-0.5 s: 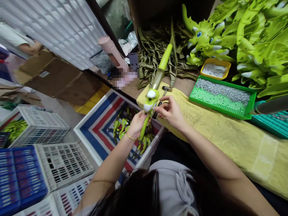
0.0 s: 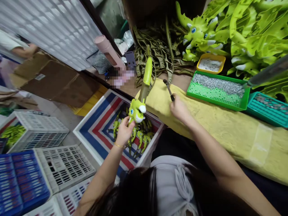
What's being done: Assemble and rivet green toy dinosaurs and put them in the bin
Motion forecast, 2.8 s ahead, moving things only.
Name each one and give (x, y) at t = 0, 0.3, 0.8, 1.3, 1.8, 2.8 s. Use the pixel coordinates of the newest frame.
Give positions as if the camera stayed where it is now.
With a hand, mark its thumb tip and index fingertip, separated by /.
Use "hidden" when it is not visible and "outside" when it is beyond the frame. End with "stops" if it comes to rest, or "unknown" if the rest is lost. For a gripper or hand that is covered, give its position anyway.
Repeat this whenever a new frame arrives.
green toy dinosaur with olive strip: (137, 110) (143, 127) (141, 126) (150, 120) (154, 117) (134, 136)
small black-handled hammer: (170, 92) (173, 110) (174, 102) (170, 100) (165, 111) (188, 103)
left hand: (136, 120)/(134, 118) (140, 136)/(135, 133) (138, 135)/(133, 131) (146, 128)/(142, 126) (152, 126)/(146, 121) (136, 138)/(135, 139)
right hand: (172, 103)/(172, 95) (183, 123)/(178, 114) (183, 120)/(178, 110) (178, 113)/(174, 104) (177, 123)/(172, 114) (192, 113)/(193, 110)

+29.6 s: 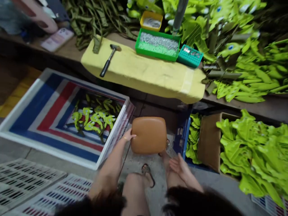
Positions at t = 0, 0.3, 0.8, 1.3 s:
red stool with brown seat: (149, 136) (148, 128) (142, 124) (143, 89)
left hand: (136, 129)/(135, 128) (139, 93)/(138, 91) (146, 70)/(143, 74) (144, 68)/(143, 71)
right hand: (182, 151)/(174, 154) (152, 124)/(158, 114) (150, 115)/(152, 115) (145, 75)/(148, 82)

